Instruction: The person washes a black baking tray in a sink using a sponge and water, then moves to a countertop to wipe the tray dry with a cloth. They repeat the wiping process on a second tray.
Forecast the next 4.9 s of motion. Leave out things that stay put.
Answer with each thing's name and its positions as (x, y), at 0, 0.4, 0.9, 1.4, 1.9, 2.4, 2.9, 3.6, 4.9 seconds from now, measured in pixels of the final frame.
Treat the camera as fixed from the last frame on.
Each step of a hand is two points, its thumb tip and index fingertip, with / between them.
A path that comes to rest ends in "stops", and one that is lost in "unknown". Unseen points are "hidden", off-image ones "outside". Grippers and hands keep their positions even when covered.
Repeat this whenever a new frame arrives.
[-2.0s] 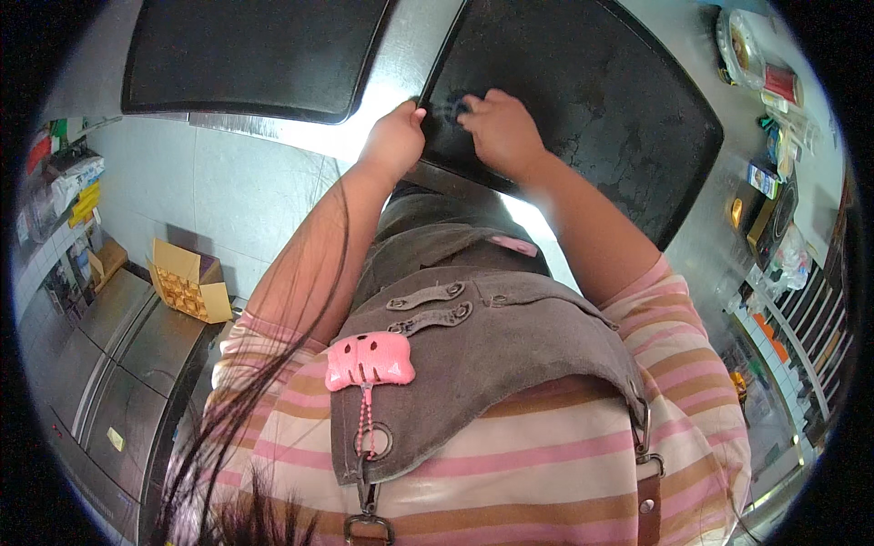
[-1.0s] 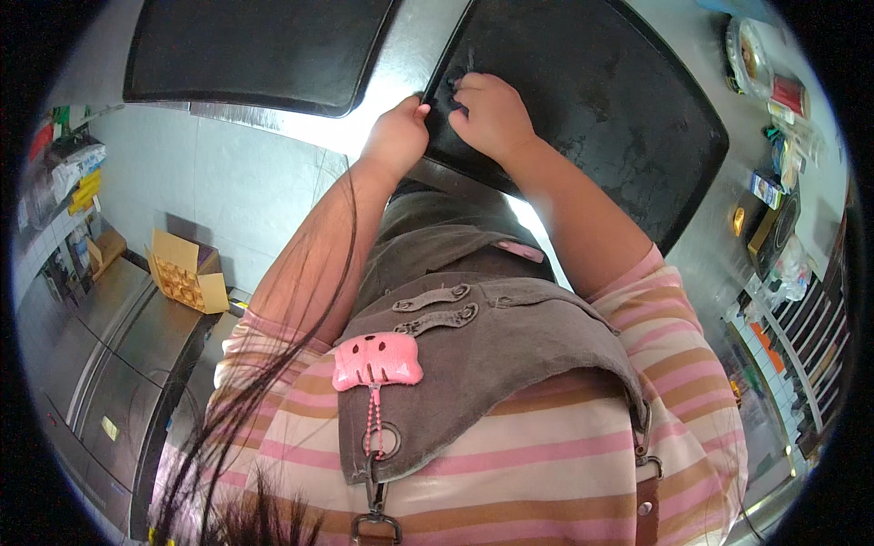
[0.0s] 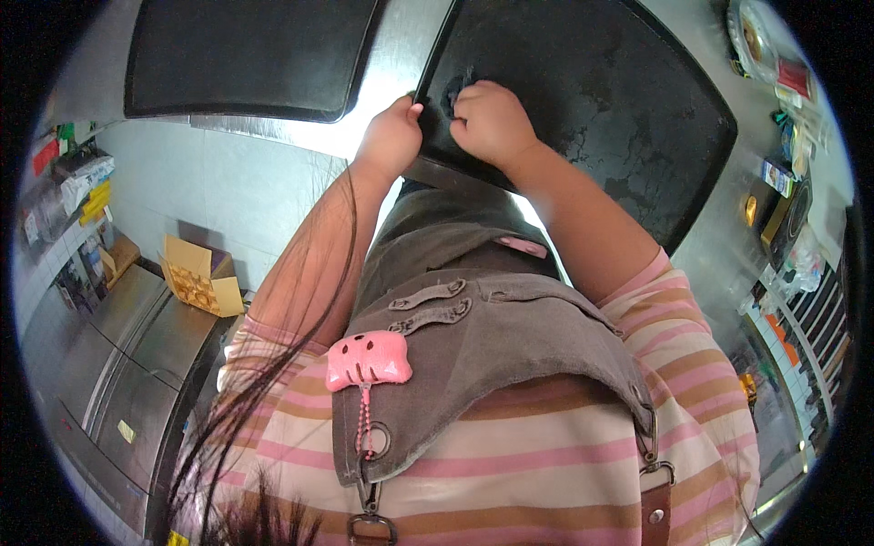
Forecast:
dark cleaning cloth: (457, 93) (494, 143) (437, 96) (597, 183) (648, 195) (601, 172) (657, 216) (714, 116) (691, 79)
left hand: (415, 107)/(414, 113) (421, 107)/(423, 117) (416, 107)/(416, 119) (404, 103)/(400, 118) (385, 99)/(381, 110) (379, 94)/(377, 106) (382, 96)/(375, 106) (388, 115)/(381, 118) (404, 124)/(393, 128)
right hand: (457, 122)/(461, 115) (501, 165)/(498, 159) (446, 133)/(449, 127) (592, 213)/(598, 209) (650, 202)/(654, 199) (589, 203)/(588, 190) (631, 235)/(649, 221) (697, 121)/(706, 119) (683, 72)/(693, 86)

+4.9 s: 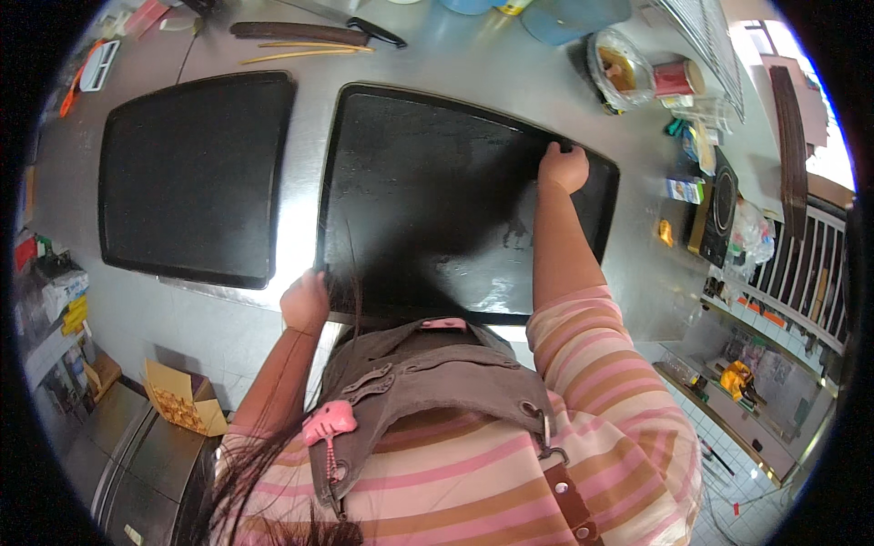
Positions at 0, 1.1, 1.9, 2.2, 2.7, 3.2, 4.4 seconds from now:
dark cleaning cloth: (564, 146) (362, 220) (373, 178) (505, 131) (484, 182) (568, 225) (412, 246)
left hand: (320, 275)/(313, 279) (331, 270)/(322, 277) (319, 270)/(311, 277) (314, 271)/(306, 277) (314, 268)/(303, 273) (312, 266)/(299, 271) (307, 413)/(300, 409)
right hand: (555, 143)/(568, 151) (359, 260)/(363, 249) (373, 201)/(379, 189) (501, 148)/(513, 148) (479, 196)/(488, 195) (552, 240)/(562, 238) (411, 269)/(411, 256)

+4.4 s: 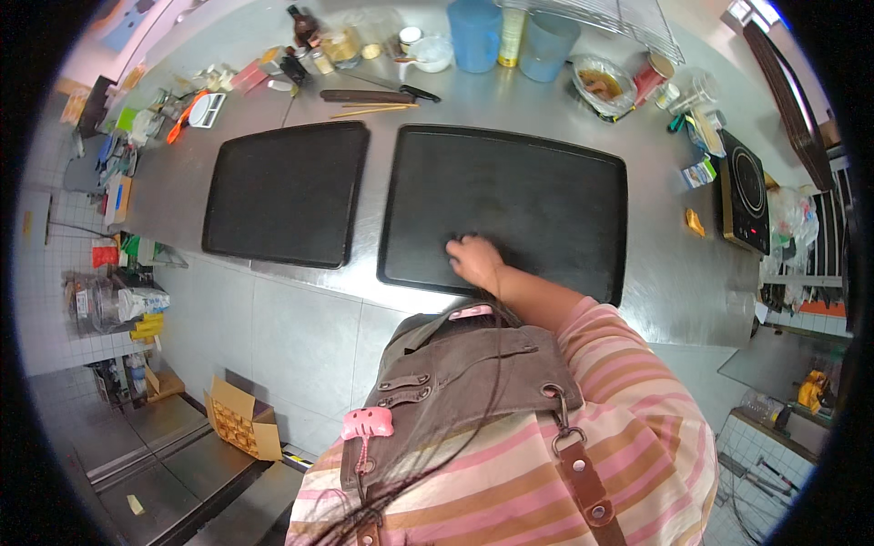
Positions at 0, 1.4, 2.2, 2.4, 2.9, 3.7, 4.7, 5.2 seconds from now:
dark cleaning cloth: (456, 243) (608, 418) (611, 512) (589, 504) (586, 524) (639, 503) (623, 507) outside
left hand: (359, 416)/(354, 415) (363, 355)/(360, 351) (596, 369)/(588, 362) (630, 375)/(622, 369) (664, 354)/(656, 349) (688, 409)/(684, 405) (757, 427)/(755, 423) (726, 456)/(724, 453)
right hand: (456, 263)/(456, 252) (625, 417)/(617, 413) (611, 517)/(609, 514) (592, 509)/(591, 506) (589, 528)/(587, 525) (640, 507)/(639, 505) (617, 517)/(620, 513) outside

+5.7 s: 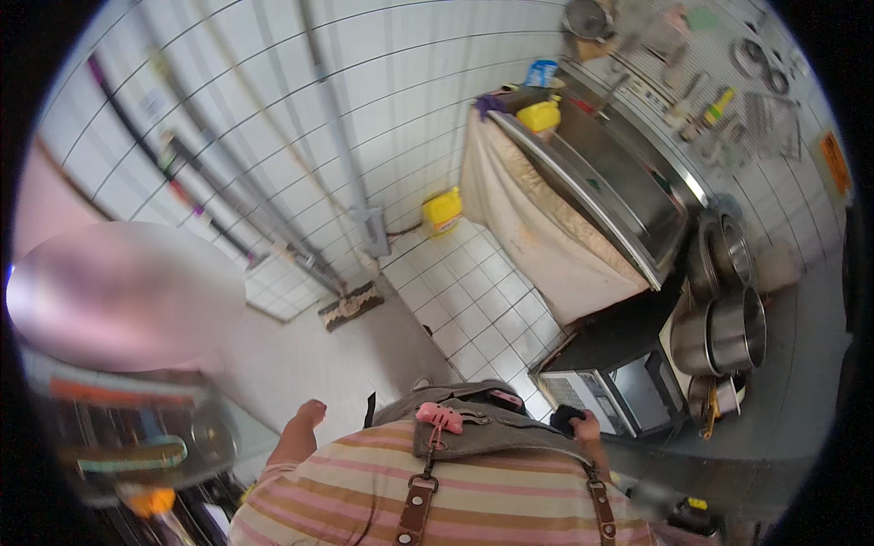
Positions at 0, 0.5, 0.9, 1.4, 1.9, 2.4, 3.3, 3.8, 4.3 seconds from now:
dark cleaning cloth: (565, 419) (614, 331) (631, 219) (604, 190) (595, 132) (570, 122) (578, 127) (589, 142) (590, 133)
left hand: (326, 410)/(325, 409) (395, 320)/(394, 322) (373, 288)/(370, 288) (426, 188)/(426, 196) (591, 120)/(592, 135) (569, 116)/(564, 118) (580, 119)/(578, 123) (589, 137)/(587, 143) (589, 129)/(595, 138)
right hand: (569, 419)/(574, 416) (617, 332)/(622, 326) (635, 220)/(638, 218) (607, 188)/(612, 188) (592, 134)/(598, 129) (619, 123)/(620, 131) (591, 142)/(586, 140) (601, 127)/(593, 136) (590, 133)/(594, 132)

